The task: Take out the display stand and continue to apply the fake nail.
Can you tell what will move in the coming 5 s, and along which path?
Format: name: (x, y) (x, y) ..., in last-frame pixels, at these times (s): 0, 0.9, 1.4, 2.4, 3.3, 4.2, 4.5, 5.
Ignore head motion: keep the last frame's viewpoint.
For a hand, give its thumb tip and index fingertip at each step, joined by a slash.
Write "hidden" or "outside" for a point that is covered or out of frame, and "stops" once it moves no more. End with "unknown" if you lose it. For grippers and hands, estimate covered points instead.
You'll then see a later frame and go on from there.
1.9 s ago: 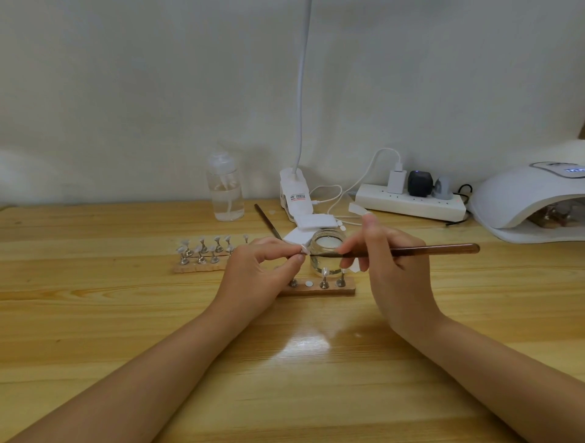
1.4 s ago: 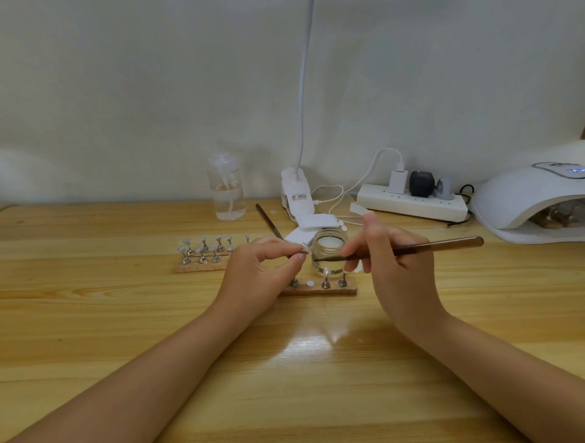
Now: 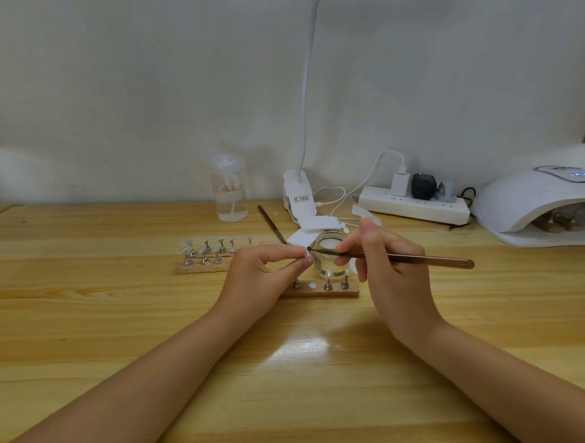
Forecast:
brown nail brush: (391, 257) (401, 260) (416, 247) (402, 210) (391, 200) (393, 252) (386, 260) (383, 261)
metal nail holder with fake nail: (305, 256) (306, 259) (314, 282) (309, 279) stops
metal nail holder with fake nail: (296, 283) (296, 283) (296, 283) (296, 283) (294, 278) (301, 261) stops
left hand: (310, 260)/(315, 247) (312, 260)/(316, 249) (323, 277)/(323, 251) (322, 284)/(316, 252) (305, 282)/(300, 281) (303, 265)/(312, 258) stops
right hand: (363, 222)/(332, 246) (373, 223)/(339, 256) (395, 210)/(361, 241) (357, 196)/(360, 212) (352, 187)/(373, 212) (345, 215)/(333, 239) (335, 224)/(327, 252) (338, 226)/(324, 255)

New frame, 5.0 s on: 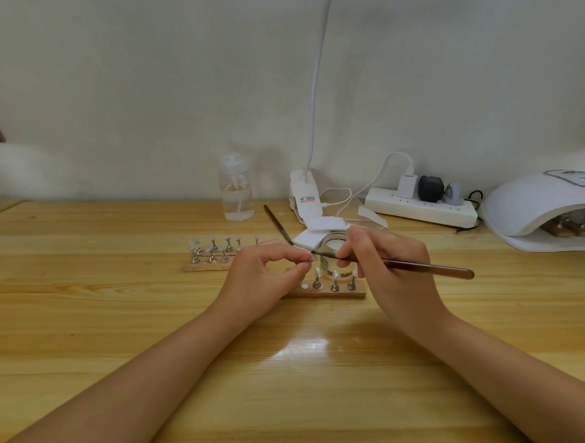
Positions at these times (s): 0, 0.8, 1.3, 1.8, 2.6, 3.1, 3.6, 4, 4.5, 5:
brown nail brush: (393, 263) (397, 260) (395, 258) (415, 260) (403, 271) (404, 269) (396, 270) (395, 270) (392, 270) (390, 270)
right hand: (348, 227)/(333, 256) (354, 219)/(335, 250) (360, 221)/(337, 244) (380, 215)/(351, 253) (361, 228)/(342, 262) (368, 227)/(341, 260) (361, 231)/(337, 258) (358, 226)/(338, 258) (357, 229)/(335, 259) (354, 234)/(331, 258)

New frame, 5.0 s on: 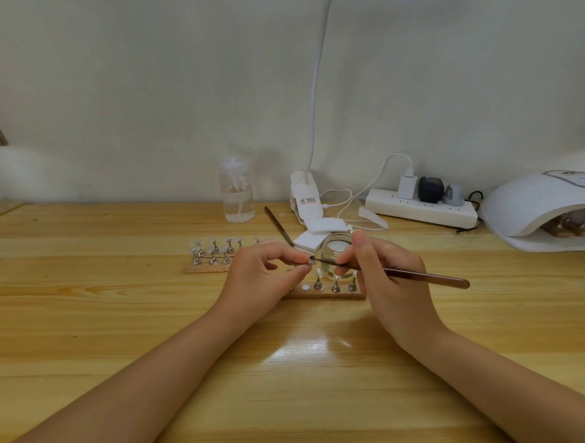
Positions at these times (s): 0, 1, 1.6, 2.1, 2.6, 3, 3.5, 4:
right hand: (355, 235)/(332, 259) (364, 230)/(339, 265) (358, 224)/(338, 256) (361, 229)/(335, 258) (360, 233)/(333, 263) (366, 229)/(338, 258) (369, 229)/(340, 260) (356, 225)/(334, 256)

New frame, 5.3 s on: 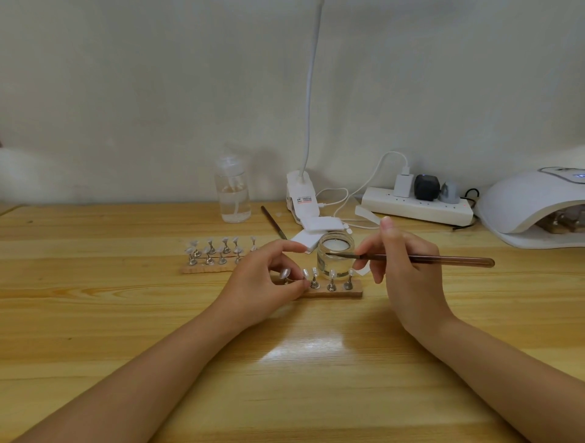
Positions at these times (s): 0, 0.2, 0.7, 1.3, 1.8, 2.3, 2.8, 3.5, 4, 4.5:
brown nail brush: (409, 258) (408, 260) (409, 259) (409, 259) (406, 257) (412, 222) (355, 212) (407, 198) (398, 211) (390, 251)
metal nail holder with fake nail: (284, 276) (284, 276) (284, 276) (286, 280) (313, 254) (302, 255) stops
left hand: (311, 280)/(314, 248) (311, 280)/(316, 244) (306, 290)/(304, 266) (294, 281)/(294, 282) (318, 262)/(322, 260) (310, 259)/(314, 255) (307, 255)/(313, 247) (308, 254)/(314, 248) (305, 256)/(313, 247) (305, 259)/(312, 253)
right hand: (384, 219)/(352, 250) (381, 221)/(350, 253) (383, 219)/(352, 252) (382, 220)/(351, 252) (368, 222)/(357, 232) (370, 191)/(370, 225) (311, 210)/(337, 233) (371, 176)/(378, 210) (366, 173)/(341, 201) (336, 210)/(326, 245)

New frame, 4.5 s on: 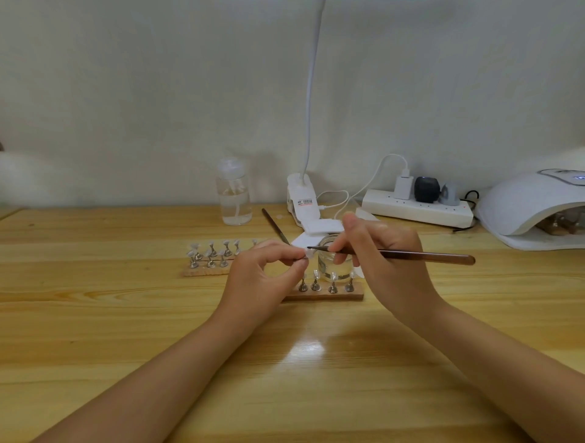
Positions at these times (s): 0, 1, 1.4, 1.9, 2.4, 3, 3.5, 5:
brown nail brush: (391, 254) (400, 254) (391, 257) (389, 256) (390, 256) (399, 254) (400, 253) (394, 271)
right hand: (337, 213)/(327, 248) (353, 214)/(333, 255) (341, 216)/(325, 255) (341, 213)/(323, 251) (347, 214)/(324, 254) (355, 208)/(332, 257) (361, 203)/(334, 257) (352, 229)/(325, 265)

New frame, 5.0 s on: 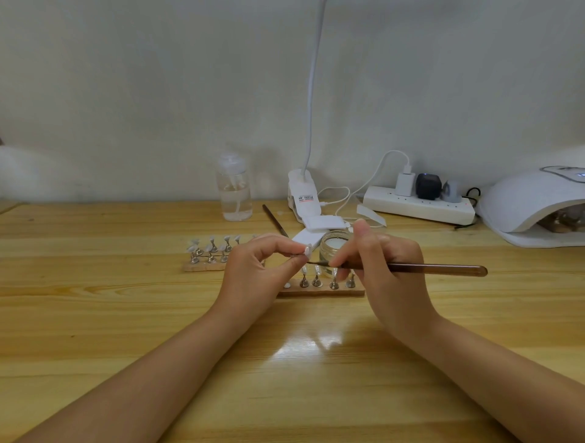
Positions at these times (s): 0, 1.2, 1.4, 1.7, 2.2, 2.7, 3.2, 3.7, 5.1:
brown nail brush: (397, 267) (386, 265) (391, 269) (390, 260) (395, 260) (393, 263) (394, 266) (396, 267) (384, 266)
right hand: (355, 224)/(327, 261) (344, 221)/(323, 249) (348, 218)/(325, 259) (358, 214)/(327, 245) (364, 216)/(330, 246) (359, 217)/(328, 248) (353, 216)/(328, 254) (355, 219)/(328, 257) (349, 222)/(322, 250)

